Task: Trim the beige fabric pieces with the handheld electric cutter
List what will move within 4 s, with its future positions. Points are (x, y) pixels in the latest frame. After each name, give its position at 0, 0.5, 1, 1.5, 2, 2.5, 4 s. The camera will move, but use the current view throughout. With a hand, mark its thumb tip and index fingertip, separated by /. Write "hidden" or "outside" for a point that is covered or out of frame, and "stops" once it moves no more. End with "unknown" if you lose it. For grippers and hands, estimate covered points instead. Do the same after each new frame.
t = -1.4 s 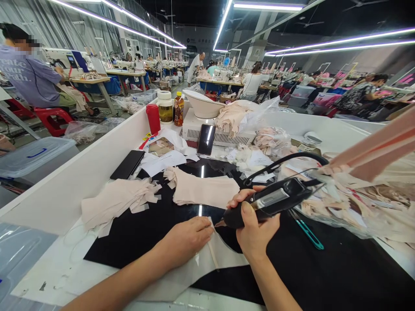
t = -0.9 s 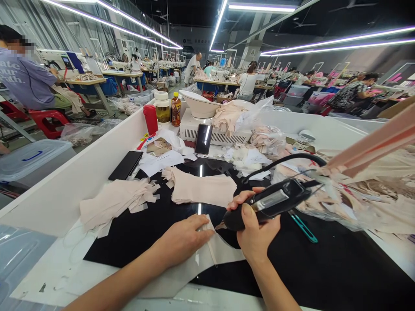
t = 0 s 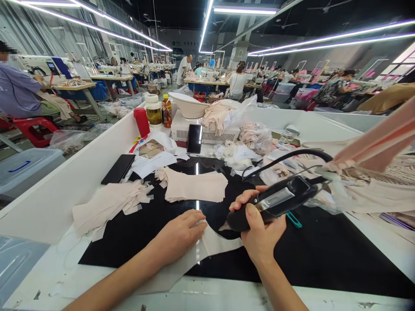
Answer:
black handheld electric cutter: (272, 201) (278, 205) (267, 208) (277, 214) (313, 226) (330, 231) (285, 211)
beige fabric piece: (191, 253) (188, 247) (187, 247) (187, 247) (180, 250) stops
left hand: (202, 230)/(207, 228) (206, 242)/(212, 240) (204, 244)/(212, 243) (204, 242)/(213, 242) (221, 252)/(226, 250) (219, 253)/(226, 246) (220, 254)/(226, 242)
right hand: (244, 200)/(256, 191) (236, 202)/(249, 193) (232, 204)/(244, 195) (236, 208)/(249, 198) (261, 215)/(275, 207) (265, 222)/(281, 213) (242, 208)/(256, 199)

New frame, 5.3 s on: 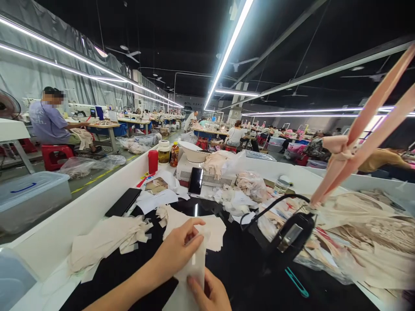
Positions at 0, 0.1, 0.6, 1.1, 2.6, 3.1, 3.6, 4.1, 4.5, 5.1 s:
beige fabric piece: (189, 278) (185, 276) (192, 230) (192, 230) (195, 229) stops
beige fabric piece: (105, 239) (105, 239) (105, 239) (105, 239) (105, 239) (121, 234) (150, 290) outside outside outside
left hand: (200, 238)/(205, 229) (189, 226)/(193, 215) (178, 210)/(180, 201) (173, 213)/(173, 204) (120, 216)/(126, 215) (125, 223)/(124, 227) (160, 261)/(155, 263) (190, 268)/(188, 261) (207, 299)/(206, 278) (158, 288)/(167, 275)

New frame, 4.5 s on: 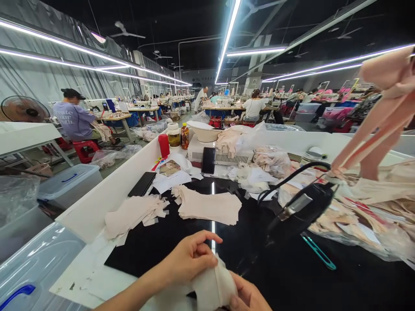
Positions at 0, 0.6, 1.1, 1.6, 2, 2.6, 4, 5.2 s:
beige fabric piece: (211, 285) (194, 274) (188, 263) (191, 258) (202, 256) (205, 249) (203, 273) (199, 255)
left hand: (221, 263)/(221, 246) (179, 252)/(186, 243) (192, 215)/(200, 205) (192, 213)/(199, 201) (196, 249)/(200, 243) (199, 247)/(208, 238) (192, 277)/(207, 279) (222, 268)/(227, 255)

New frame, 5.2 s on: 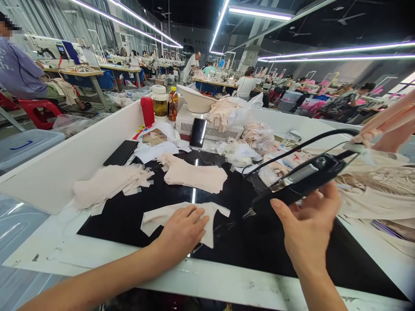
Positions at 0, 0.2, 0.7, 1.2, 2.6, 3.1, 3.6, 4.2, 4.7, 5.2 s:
black handheld electric cutter: (298, 183) (297, 184) (288, 224) (284, 224) (283, 224) (283, 224) (282, 223) stops
left hand: (204, 229)/(208, 218) (204, 229)/(208, 225) (212, 249)/(210, 248) (213, 248)/(212, 247) (211, 241)/(212, 245) (211, 241)/(209, 239) (211, 246)/(211, 248) (209, 247)/(213, 250) stops
right hand: (270, 196)/(311, 178) (264, 181)/(283, 169) (255, 228)/(270, 204) (252, 232)/(264, 208) (249, 228)/(261, 209) (249, 227)/(263, 209) (251, 230)/(264, 208) (250, 229)/(265, 208) stops

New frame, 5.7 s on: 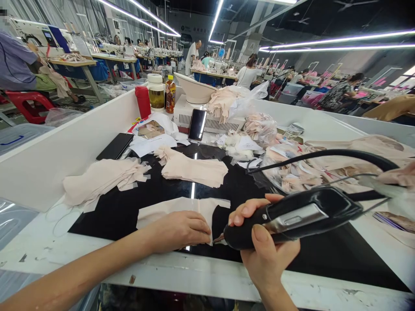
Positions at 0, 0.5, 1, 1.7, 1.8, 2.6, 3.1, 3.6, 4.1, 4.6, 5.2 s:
black handheld electric cutter: (290, 219) (291, 219) (282, 216) (307, 199) (307, 203) (310, 203) (313, 204) (313, 203) (311, 199) (320, 204) (310, 205)
beige fabric piece: (182, 213) (183, 213) (182, 212) (176, 224) (175, 223) stops
left hand: (209, 245)/(215, 247) (208, 244)/(214, 246) (209, 243)/(213, 243) (208, 234)/(207, 239) (214, 226)/(211, 232) (227, 221)/(219, 228) stops
right hand: (253, 218)/(268, 200) (252, 217)/(268, 200) (247, 216)/(262, 201) (271, 195)/(290, 186) (270, 198)/(291, 188) (272, 199)/(291, 189) (272, 201)/(291, 190) (273, 198)/(293, 188) (272, 195)/(291, 186) (275, 197)/(295, 189) (271, 198)/(291, 190)

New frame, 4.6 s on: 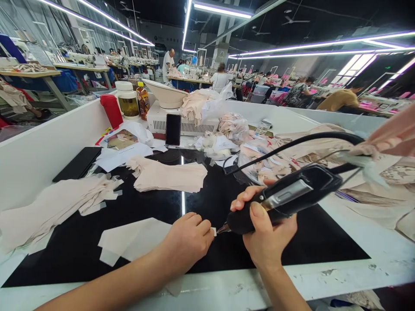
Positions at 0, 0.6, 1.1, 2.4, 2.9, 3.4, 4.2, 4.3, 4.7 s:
black handheld electric cutter: (284, 198) (276, 200) (284, 202) (290, 203) (283, 201) (285, 200) (267, 197) (266, 197) (279, 200)
left hand: (209, 229)/(205, 240) (209, 230)/(206, 239) (195, 238)/(199, 243) (193, 242)/(201, 249) (190, 243)/(203, 248) (194, 244)/(210, 246) stops
right hand: (246, 197)/(263, 185) (242, 199)/(259, 187) (246, 204)/(266, 190) (252, 202)/(272, 190) (246, 201)/(266, 189) (248, 200)/(267, 189) (234, 197)/(250, 185) (235, 197)/(252, 186) (243, 199)/(261, 187)

